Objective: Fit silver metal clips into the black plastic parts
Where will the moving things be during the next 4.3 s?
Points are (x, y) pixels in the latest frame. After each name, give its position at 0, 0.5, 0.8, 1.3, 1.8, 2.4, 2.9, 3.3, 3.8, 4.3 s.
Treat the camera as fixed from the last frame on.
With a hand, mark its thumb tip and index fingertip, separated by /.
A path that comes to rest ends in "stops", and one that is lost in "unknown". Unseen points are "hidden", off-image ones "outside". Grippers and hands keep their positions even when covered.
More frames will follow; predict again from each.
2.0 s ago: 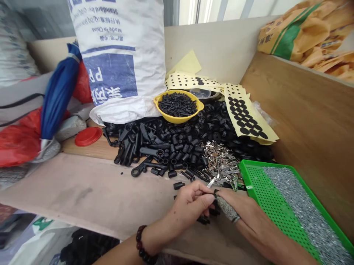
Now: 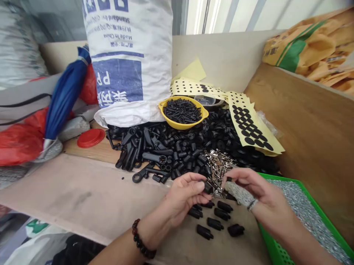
black plastic cylindrical part: (207, 188) (217, 194) (221, 202) (218, 197) (219, 200) (219, 205) stops
left hand: (207, 183)/(204, 179) (217, 192)/(216, 193) (222, 199)/(219, 197) (219, 199)/(219, 195) (217, 201)/(223, 200) (219, 197)/(214, 201) (223, 202)/(217, 203) (220, 207)/(220, 206) (224, 206)/(219, 206) (219, 206)/(221, 207)
right hand: (231, 192)/(224, 180) (238, 202)/(223, 194) (236, 208)/(225, 210) (226, 206)/(224, 216) (224, 206)/(231, 221) (231, 217)/(224, 219) (233, 216)/(225, 223) (233, 219)/(228, 223) (233, 217)/(226, 224) (226, 211)/(229, 226)

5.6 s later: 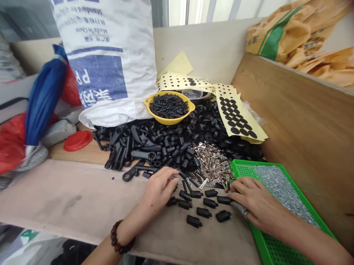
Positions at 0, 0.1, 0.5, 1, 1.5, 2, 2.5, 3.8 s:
left hand: (177, 179)/(182, 178) (173, 180)/(178, 180) (173, 182)/(178, 182) (239, 236)/(233, 235) (205, 219)/(204, 221) (177, 190)/(180, 191) (169, 183)/(171, 188) (163, 179)/(165, 185)
right hand: (252, 210)/(233, 205) (249, 209)/(229, 203) (251, 211)/(232, 204) (253, 219)/(230, 207) (249, 218)/(228, 207) (223, 206)/(206, 200) (204, 184)/(196, 184) (185, 186)/(180, 183)

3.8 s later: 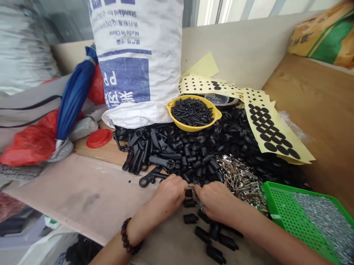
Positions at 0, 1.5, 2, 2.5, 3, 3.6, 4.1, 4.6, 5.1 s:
black plastic cylindrical part: hidden hidden hidden (188, 190) (211, 196) (222, 203) (226, 208) (219, 196) (213, 200)
left hand: (182, 189)/(184, 196) (192, 196)/(192, 197) (185, 192)/(189, 197) (185, 193)/(194, 189) (214, 201)/(215, 194) (221, 200)/(226, 200) (228, 209)/(237, 209) (223, 201)/(230, 199) (209, 200)/(217, 202)
right hand: (207, 200)/(201, 196) (230, 201)/(211, 196) (202, 197)/(200, 200) (208, 191)/(207, 195) (230, 201)/(223, 209) (235, 212)/(226, 217) (229, 211)/(230, 226) (231, 206)/(236, 220) (244, 207)/(231, 208)

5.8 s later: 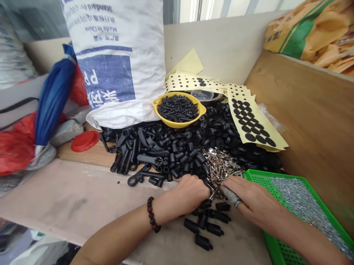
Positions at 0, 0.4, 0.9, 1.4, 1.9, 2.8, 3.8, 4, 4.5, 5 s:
black plastic cylindrical part: hidden hidden hidden hidden hidden (206, 179) (211, 176) (211, 179) (215, 190) (209, 193)
left hand: (199, 193)/(200, 198) (199, 192)/(200, 196) (209, 190)/(209, 194) (197, 189)/(200, 193) (200, 188)/(200, 192) (205, 175)/(206, 181) (213, 170)/(211, 169) (213, 176)/(209, 174) (220, 195)/(220, 188) (210, 196)/(217, 193)
right hand: (241, 198)/(224, 196) (239, 198)/(223, 196) (238, 199)/(225, 197) (239, 194)/(225, 192) (225, 193)/(218, 190) (223, 185)/(211, 185) (251, 198)/(227, 186) (246, 198)/(226, 188) (225, 197)/(221, 207) (223, 203)/(219, 211)

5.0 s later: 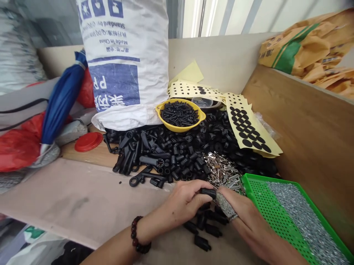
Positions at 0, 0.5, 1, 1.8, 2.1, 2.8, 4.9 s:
black plastic cylindrical part: (209, 193) (206, 200) (204, 202) (203, 206) hidden hidden hidden
left hand: (209, 195)/(216, 193) (201, 203)/(208, 202) (207, 205)/(211, 204) (198, 218)/(202, 213) (188, 193)/(192, 195) (197, 184)/(199, 186) unknown
right hand: (222, 202)/(217, 210) (216, 206)/(211, 213) (218, 210)/(210, 213) (224, 201)/(207, 199) (207, 195)/(198, 196) (213, 190)/(203, 190) unknown

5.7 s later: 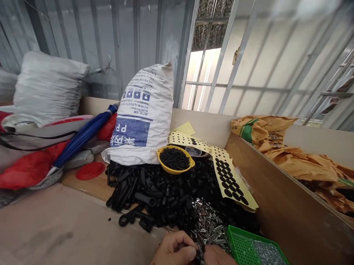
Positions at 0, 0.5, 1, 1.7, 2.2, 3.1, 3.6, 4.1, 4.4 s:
black plastic cylindrical part: (199, 255) (197, 254) (200, 254) (198, 251) (197, 250) (195, 250) (196, 246) stops
left hand: (195, 248)/(196, 253) (202, 260)/(202, 254) (201, 252)/(202, 253) (199, 252)/(202, 251) (200, 254)/(205, 245) (195, 251)/(199, 251) (200, 243)/(197, 247) (201, 244)/(198, 253) (199, 243)/(196, 247)

